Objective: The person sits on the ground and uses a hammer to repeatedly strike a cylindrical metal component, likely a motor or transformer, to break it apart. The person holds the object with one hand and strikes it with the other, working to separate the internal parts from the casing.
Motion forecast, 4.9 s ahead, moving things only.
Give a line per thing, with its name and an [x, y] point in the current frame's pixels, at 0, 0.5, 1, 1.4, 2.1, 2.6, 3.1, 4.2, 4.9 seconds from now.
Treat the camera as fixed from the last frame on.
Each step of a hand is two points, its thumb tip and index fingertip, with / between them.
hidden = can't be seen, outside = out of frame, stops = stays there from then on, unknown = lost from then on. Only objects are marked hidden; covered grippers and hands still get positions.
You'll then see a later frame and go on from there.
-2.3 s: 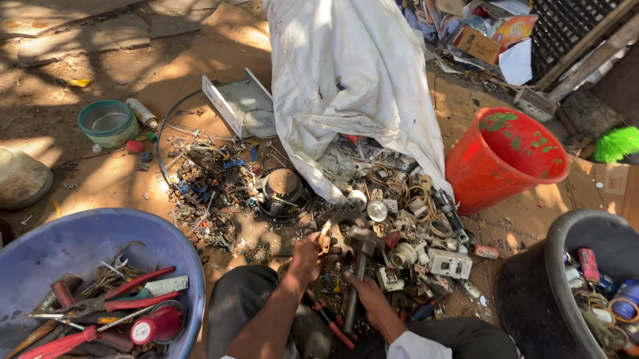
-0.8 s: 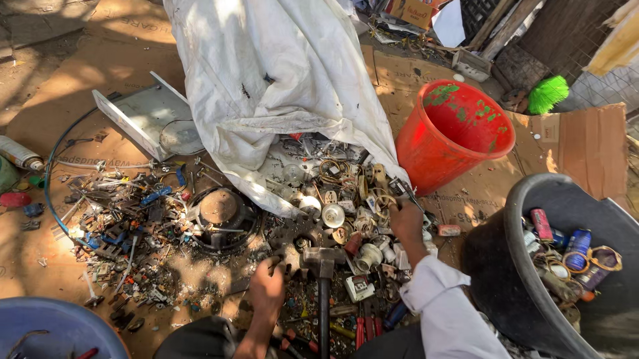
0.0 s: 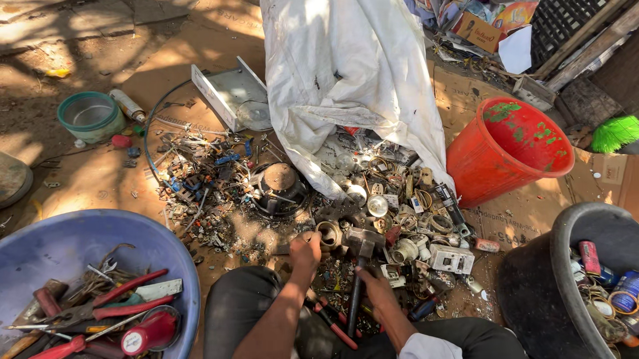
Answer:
steel hammer with dark handle: [360, 269] [376, 259] [361, 241] [484, 293] [457, 288] [440, 253] [354, 248] [468, 246] [452, 261]
left hand: [319, 233]/[321, 238] [317, 235]/[311, 238] [322, 235]/[314, 238] [319, 238]/[307, 235] [317, 240]/[312, 226] [307, 227]/[308, 218] [318, 230]/[314, 226] [318, 236]/[313, 224] [318, 233]/[321, 224]
right hand: [358, 266]/[360, 266] [367, 262]/[367, 270] [351, 246]/[354, 253] [407, 266]/[399, 249] [392, 263]/[382, 246] [398, 265]/[391, 257] [351, 256]/[358, 274] [427, 255]/[413, 251] [405, 268]/[397, 262]

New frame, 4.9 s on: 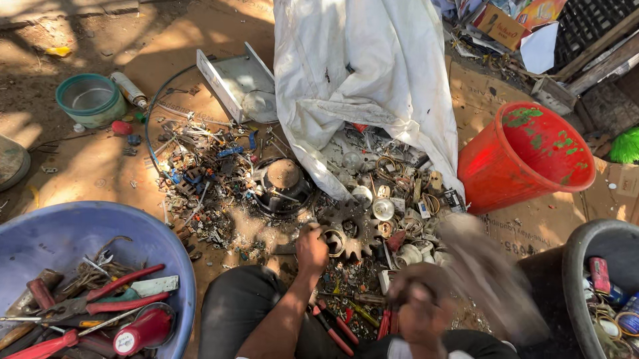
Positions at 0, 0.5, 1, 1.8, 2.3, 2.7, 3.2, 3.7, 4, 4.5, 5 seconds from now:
steel hammer with dark handle: [464, 281] [363, 256] [405, 261] [355, 257] [417, 259] [372, 266] stops
cylindrical socket with metal ring: [332, 242] [331, 239] [338, 241] [336, 236] [337, 237] [328, 219] [363, 264] [609, 277] hidden hidden hidden
left hand: [321, 236]/[326, 227] [321, 241]/[312, 235] [324, 235]/[327, 229] [332, 240]/[329, 251] [327, 237]/[324, 246] [319, 224]/[318, 237] [353, 254]/[351, 248] [338, 233]/[338, 238] [338, 237]/[334, 248] [330, 237]/[324, 235] [354, 247]/[351, 254]
right hand: [415, 286]/[406, 277] [359, 270]/[366, 276] [389, 275]/[384, 279] [348, 269]/[354, 283] [380, 262]/[378, 255] [363, 271]/[362, 285] [369, 263]/[373, 252] [559, 274]/[546, 268] [447, 241]/[447, 241] [436, 206]/[440, 200] [368, 256]/[371, 253]

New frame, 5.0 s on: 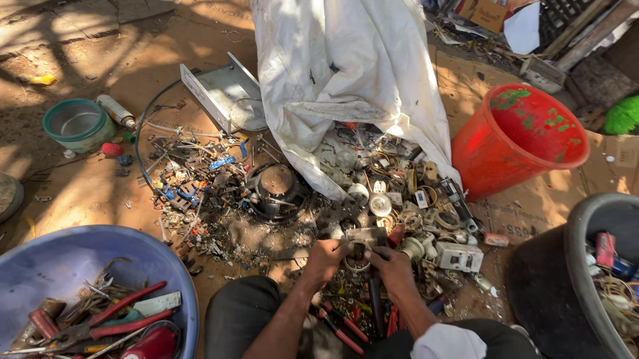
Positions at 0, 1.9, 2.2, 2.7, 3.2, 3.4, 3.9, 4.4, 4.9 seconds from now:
steel hammer with dark handle: [371, 269] [352, 251] [431, 246] [347, 258] [433, 241] [430, 276] [374, 242] [361, 252] [423, 263]
cylindrical socket with silver rim: [357, 258] [326, 233] [325, 233] [327, 239] [325, 234] [328, 233] [331, 236] [329, 237] [329, 231]
left hand: [351, 246]/[349, 253] [318, 238]/[313, 241] [318, 237]/[313, 246] [318, 235]/[310, 237] [317, 245]/[316, 248] [320, 245]/[318, 248] [320, 236]/[315, 235] [317, 241]/[313, 245] [322, 238]/[321, 246]
right hand: [366, 253]/[369, 250] [352, 262]/[354, 278] [406, 273]/[389, 267] [347, 269]/[352, 282] [412, 267]/[399, 265] [389, 270]/[381, 247] [373, 255]/[368, 266] [356, 261]/[362, 271] [378, 264]/[373, 255]

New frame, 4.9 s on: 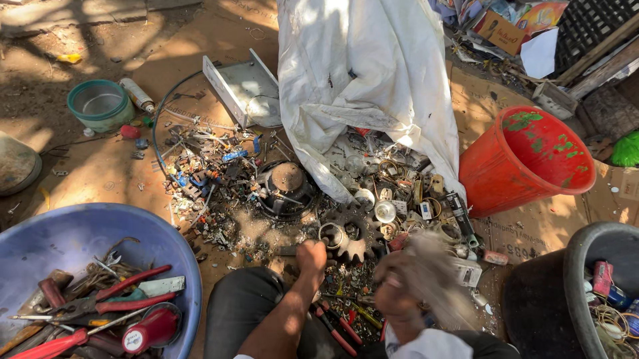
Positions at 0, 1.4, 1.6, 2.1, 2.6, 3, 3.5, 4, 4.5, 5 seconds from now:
steel hammer with dark handle: [424, 274] [394, 239] [482, 294] [403, 238] [357, 259] [378, 249] [370, 264] stops
cylindrical socket with silver rim: [332, 236] [331, 237] [328, 237] [328, 237] [328, 235] [326, 237] [352, 257] [623, 292] hidden hidden
left hand: [323, 243]/[322, 250] [319, 237]/[315, 238] [319, 237]/[309, 249] [320, 244]/[317, 247] [319, 240]/[310, 249] [315, 241]/[308, 244] [336, 250]/[338, 248] [344, 245]/[343, 246] [342, 241]/[342, 255] [358, 245]/[360, 250]
right hand: [380, 271]/[376, 262] [389, 260]/[381, 274] [427, 292]/[411, 275] [396, 266]/[389, 264] [354, 274]/[361, 291] [365, 260]/[364, 257] [366, 270]/[376, 264] [513, 272]/[503, 269] [434, 209]/[438, 207] [393, 249]/[391, 248]

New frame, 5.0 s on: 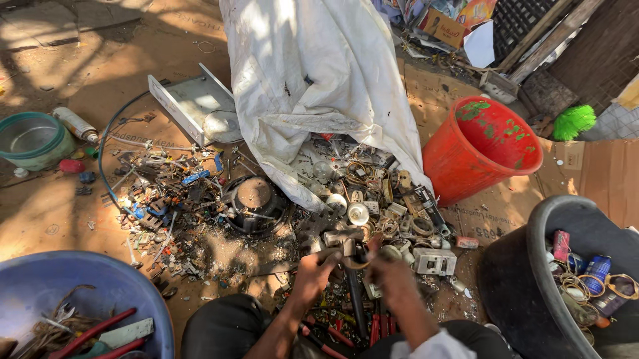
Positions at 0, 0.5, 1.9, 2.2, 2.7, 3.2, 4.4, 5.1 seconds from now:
steel hammer with dark handle: [352, 271] [348, 269] [352, 259] [357, 254] [344, 256] [492, 305] [340, 255] [336, 259]
cylindrical socket with brass rim: [356, 255] [308, 251] [312, 252] [310, 248] [312, 249] [315, 253] [313, 253] [314, 246]
left hand: [336, 255]/[340, 259] [299, 251]/[302, 258] [301, 254]/[294, 248] [299, 254]/[295, 243] [298, 258]/[296, 245] [295, 243]/[299, 240] [300, 252]/[292, 243] [297, 254]/[290, 243]
right hand: [372, 253]/[370, 252] [347, 269]/[346, 278] [337, 275]/[341, 284] [358, 269]/[353, 288] [336, 272]/[337, 285] [428, 312]/[403, 279] [337, 278]/[342, 295] [334, 280]/[337, 288]

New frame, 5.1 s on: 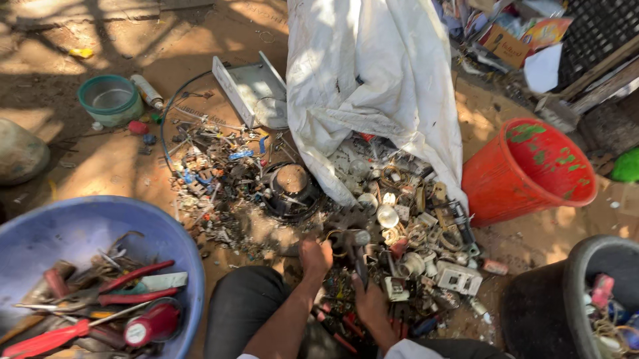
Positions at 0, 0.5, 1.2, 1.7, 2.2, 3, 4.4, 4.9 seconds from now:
steel hammer with dark handle: [357, 259] [445, 254] [451, 259] [354, 252] [523, 314] [517, 309] [457, 269] [369, 265]
left hand: [320, 248]/[315, 237] [320, 247]/[322, 236] [319, 248]/[314, 227] [325, 246]/[315, 240] [319, 245]/[321, 236] [322, 243]/[322, 239] [323, 242]/[320, 243] [313, 235]/[309, 235]
right hand: [355, 277]/[356, 286] [422, 286]/[405, 284] [423, 281]/[402, 279] [354, 275]/[358, 293] [457, 317]/[441, 283] [444, 304]/[426, 283] [418, 294]/[406, 288] [365, 274]/[362, 289]

